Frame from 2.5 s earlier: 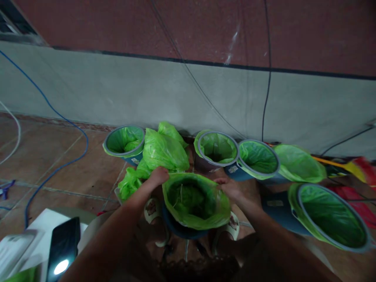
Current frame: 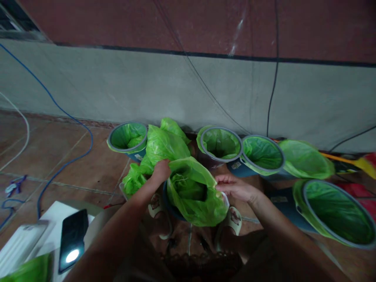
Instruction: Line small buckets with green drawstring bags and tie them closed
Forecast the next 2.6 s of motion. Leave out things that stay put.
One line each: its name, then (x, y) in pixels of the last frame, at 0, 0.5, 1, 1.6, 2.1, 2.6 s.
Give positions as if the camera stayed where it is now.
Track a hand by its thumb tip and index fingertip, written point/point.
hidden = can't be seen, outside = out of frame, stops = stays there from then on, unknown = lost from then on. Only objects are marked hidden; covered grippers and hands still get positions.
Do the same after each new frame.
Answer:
filled green drawstring bag: (196, 192) (197, 194) (197, 190) (194, 189) (190, 187) (189, 192)
left hand: (167, 167)/(171, 166) (181, 170)/(172, 161) unknown
right hand: (216, 189)/(214, 189) (215, 190)/(211, 191) (220, 181)/(225, 186) (223, 203)/(219, 194) (219, 169)/(214, 156) (202, 166)/(204, 169)

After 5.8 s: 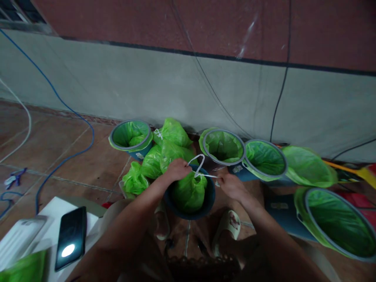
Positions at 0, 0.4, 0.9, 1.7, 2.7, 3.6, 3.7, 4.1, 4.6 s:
left hand: (191, 169)/(187, 176) (201, 157)/(198, 166) (196, 164)/(196, 154) (199, 180)/(195, 179) (200, 174)/(196, 181) (212, 182)/(207, 185) (210, 177)/(208, 180) (204, 178)/(204, 176) (203, 178)/(209, 178)
right hand: (219, 179)/(218, 184) (216, 179)/(215, 184) (215, 184)/(217, 189) (203, 183)/(202, 182) (210, 179)/(208, 182) (214, 167)/(209, 164) (208, 173)/(204, 174) (203, 182)/(207, 189) (206, 178)/(204, 178)

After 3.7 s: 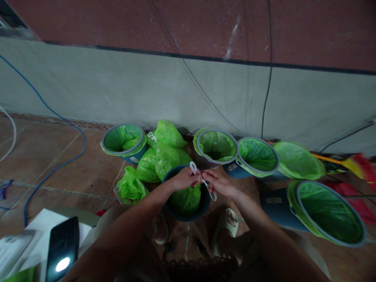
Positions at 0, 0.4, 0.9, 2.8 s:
left hand: (205, 178)/(203, 181) (199, 179)/(198, 177) (197, 179)/(204, 179) (187, 184)/(188, 185)
right hand: (202, 174)/(199, 175) (198, 183)/(202, 190) (201, 179)/(199, 179) (198, 173)/(195, 177)

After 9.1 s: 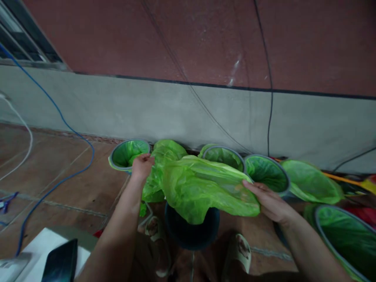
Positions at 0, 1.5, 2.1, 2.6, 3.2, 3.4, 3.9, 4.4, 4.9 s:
empty green drawstring bag: (206, 188) (219, 174) (217, 180) (216, 188) (207, 193) (209, 194) (207, 197) (199, 207) (202, 214)
left hand: (159, 158)/(156, 157) (213, 178)/(205, 184) (207, 178)/(202, 181) (216, 189)/(222, 186) (182, 183)/(186, 185) (195, 186)/(204, 174) (210, 184)/(206, 191) (181, 176)/(184, 174) (213, 190)/(217, 179)
right hand: (241, 182)/(236, 187) (215, 190)/(214, 188) (237, 177)/(234, 178) (228, 185)/(224, 186) (239, 190)/(231, 187) (230, 190)/(224, 192) (229, 191)/(223, 192) (233, 196)/(240, 202) (220, 198)/(229, 206)

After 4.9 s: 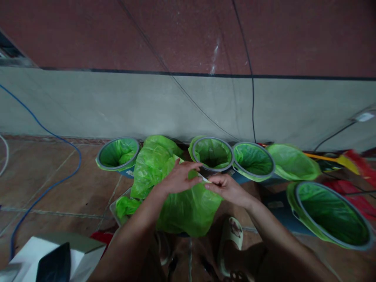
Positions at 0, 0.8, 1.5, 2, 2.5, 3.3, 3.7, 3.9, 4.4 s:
empty green drawstring bag: (189, 204) (187, 191) (186, 185) (186, 192) (182, 180) (188, 171) (172, 179) (171, 181) (192, 173)
left hand: (200, 180)/(203, 169) (206, 187)/(202, 181) (210, 189)/(208, 169) (200, 178)/(200, 167) (180, 170)/(184, 160) (181, 161)/(180, 151) (202, 177)/(208, 171) (203, 177)/(210, 176) (186, 182)/(193, 176)
right hand: (206, 186)/(215, 193) (217, 167)/(212, 171) (217, 165)/(214, 162) (209, 176)/(210, 166) (216, 167)/(216, 168) (212, 170)/(214, 179) (207, 175)/(208, 177) (207, 174)/(208, 170) (253, 152)/(253, 153)

